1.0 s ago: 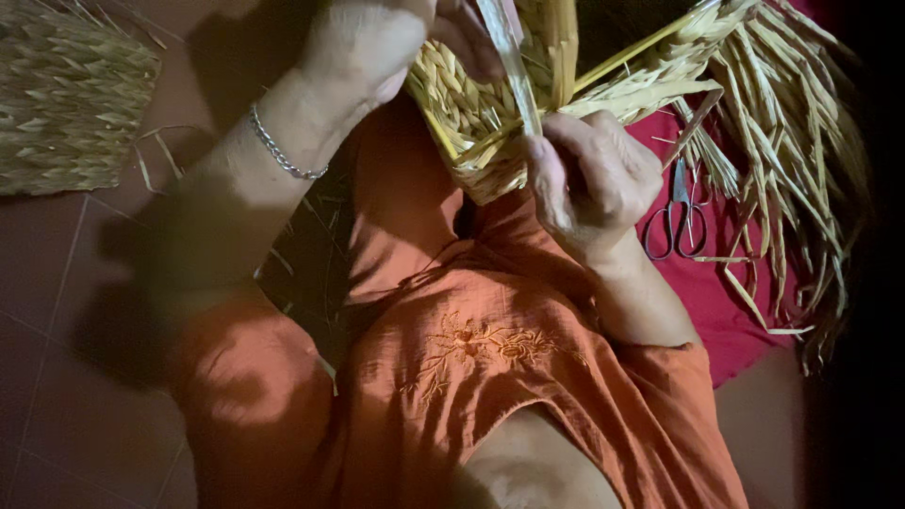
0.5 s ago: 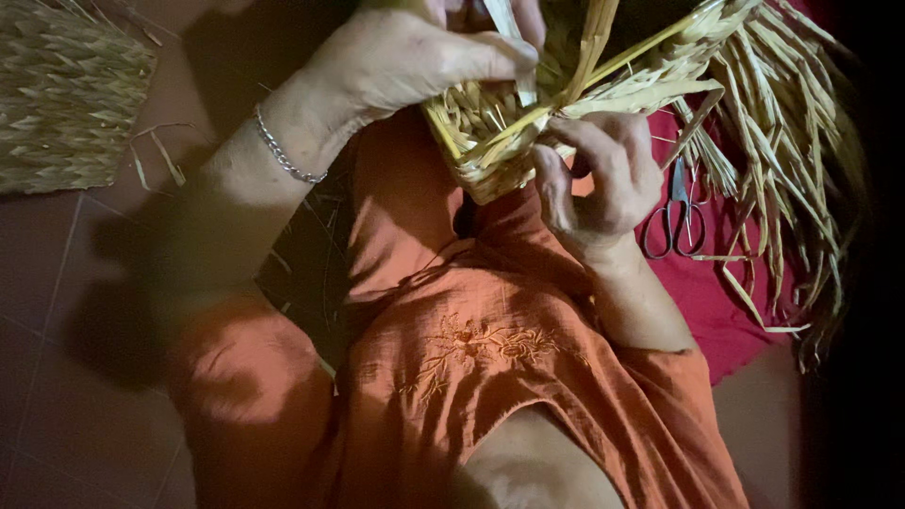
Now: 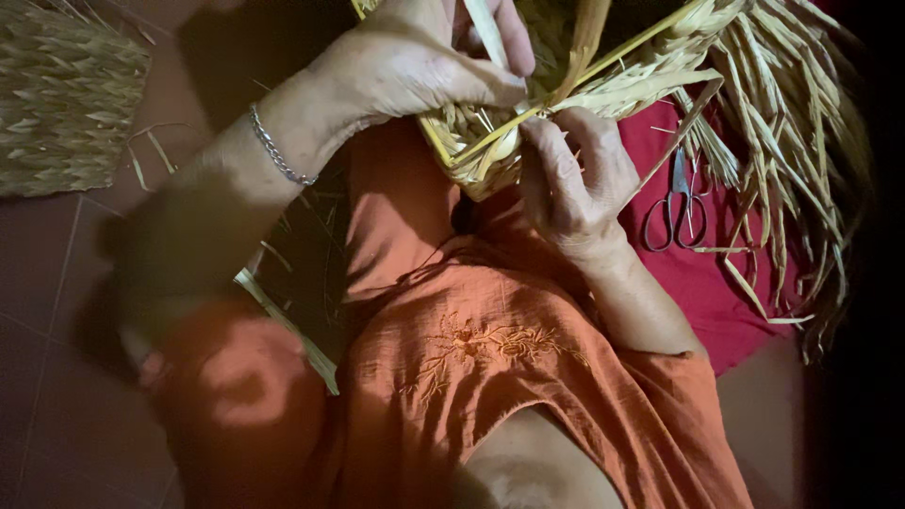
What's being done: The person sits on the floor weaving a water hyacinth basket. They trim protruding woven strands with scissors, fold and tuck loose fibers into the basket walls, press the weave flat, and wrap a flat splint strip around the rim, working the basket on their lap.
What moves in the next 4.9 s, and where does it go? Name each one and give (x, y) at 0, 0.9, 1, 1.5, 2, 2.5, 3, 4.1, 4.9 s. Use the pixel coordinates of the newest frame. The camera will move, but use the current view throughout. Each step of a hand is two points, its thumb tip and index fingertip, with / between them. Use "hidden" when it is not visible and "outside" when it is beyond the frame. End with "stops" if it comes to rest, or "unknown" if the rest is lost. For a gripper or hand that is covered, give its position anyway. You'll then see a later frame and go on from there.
woven water hyacinth basket: (549, 64) (554, 60) (554, 61) (550, 76) (541, 78) (534, 89) (534, 86) (541, 77) (533, 79)
long flat pale fiber strip: (488, 31) (495, 34) (497, 35) (552, 175) (563, 210) (535, 172) (522, 186) (473, 161) hidden
left hand: (521, 93)/(518, 69) (538, 109)/(535, 76) (537, 114)/(534, 80) (516, 92)/(528, 76) (535, 150)/(542, 78) (520, 139)/(507, 139) (528, 136)/(516, 135) (478, 66)/(516, 30) unknown
right hand: (532, 134)/(533, 117) (539, 126)/(553, 118) (543, 123)/(554, 120) (594, 291)/(599, 276) (603, 277)/(612, 263) (531, 198)/(546, 221) (514, 222)/(527, 249) (582, 123)/(626, 115) (575, 146)/(562, 135)

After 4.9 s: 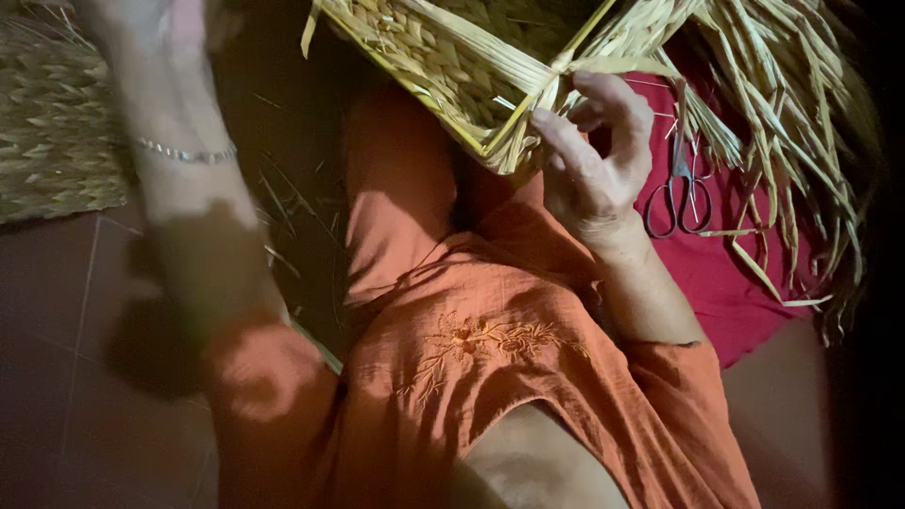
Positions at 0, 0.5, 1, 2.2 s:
right hand: (559, 124)/(541, 111) (540, 129)/(523, 104) (535, 135)/(522, 112) (532, 145)/(529, 116)

